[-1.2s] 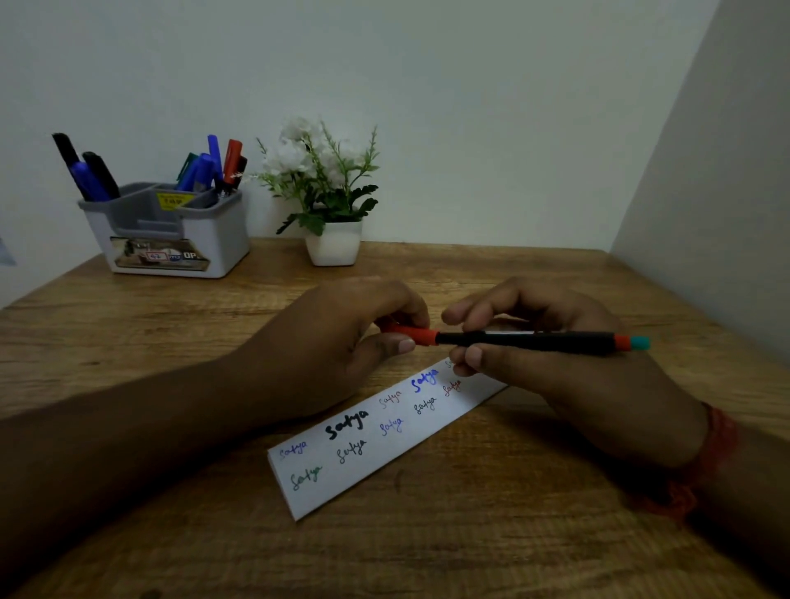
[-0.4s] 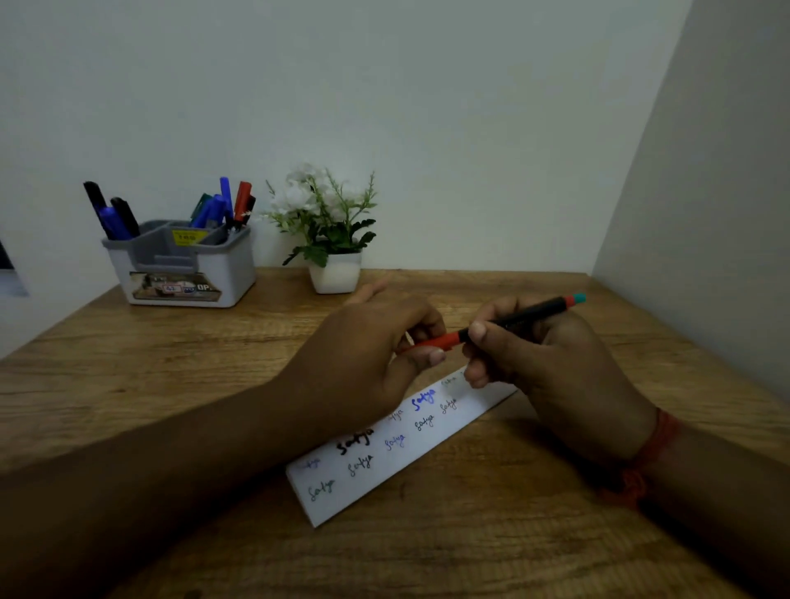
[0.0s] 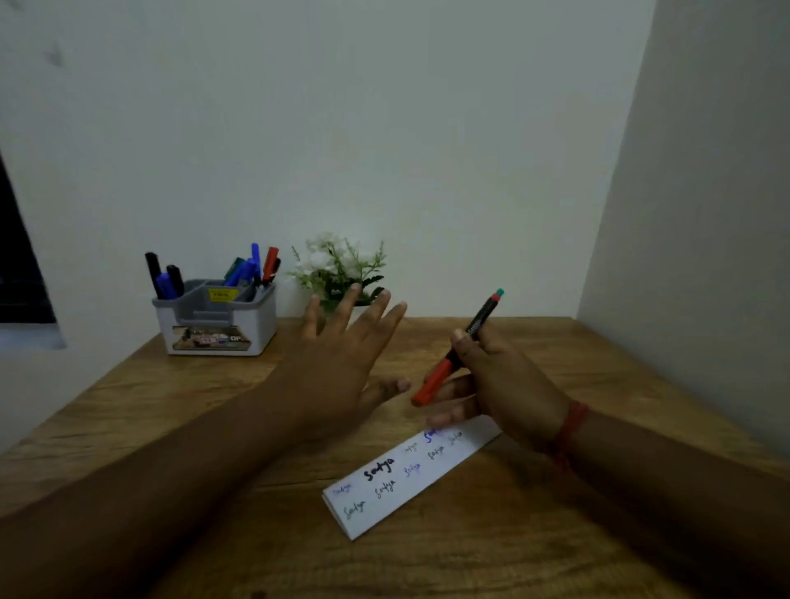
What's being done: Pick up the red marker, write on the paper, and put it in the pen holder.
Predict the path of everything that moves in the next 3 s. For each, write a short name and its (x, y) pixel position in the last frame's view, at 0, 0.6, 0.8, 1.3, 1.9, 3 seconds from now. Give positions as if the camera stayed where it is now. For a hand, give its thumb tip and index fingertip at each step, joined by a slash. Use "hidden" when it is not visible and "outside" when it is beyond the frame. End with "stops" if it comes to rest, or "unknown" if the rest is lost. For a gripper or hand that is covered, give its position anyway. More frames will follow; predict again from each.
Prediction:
black marker with red cap: (459, 348) (235, 268) (216, 268) (179, 282) stops
white paper strip with handwriting: (409, 469) (409, 469) (409, 469) (409, 469) (409, 469) (423, 423)
left hand: (410, 377)/(402, 297) (203, 376)/(192, 317) (214, 380)/(204, 320) (219, 376)/(207, 316) (233, 391)/(227, 324) (379, 428)/(370, 395)
right hand: (451, 329)/(443, 336) (240, 284)/(249, 280) (219, 262)/(229, 264) (195, 248)/(180, 241) (276, 336)/(274, 323) (491, 433)/(476, 403)

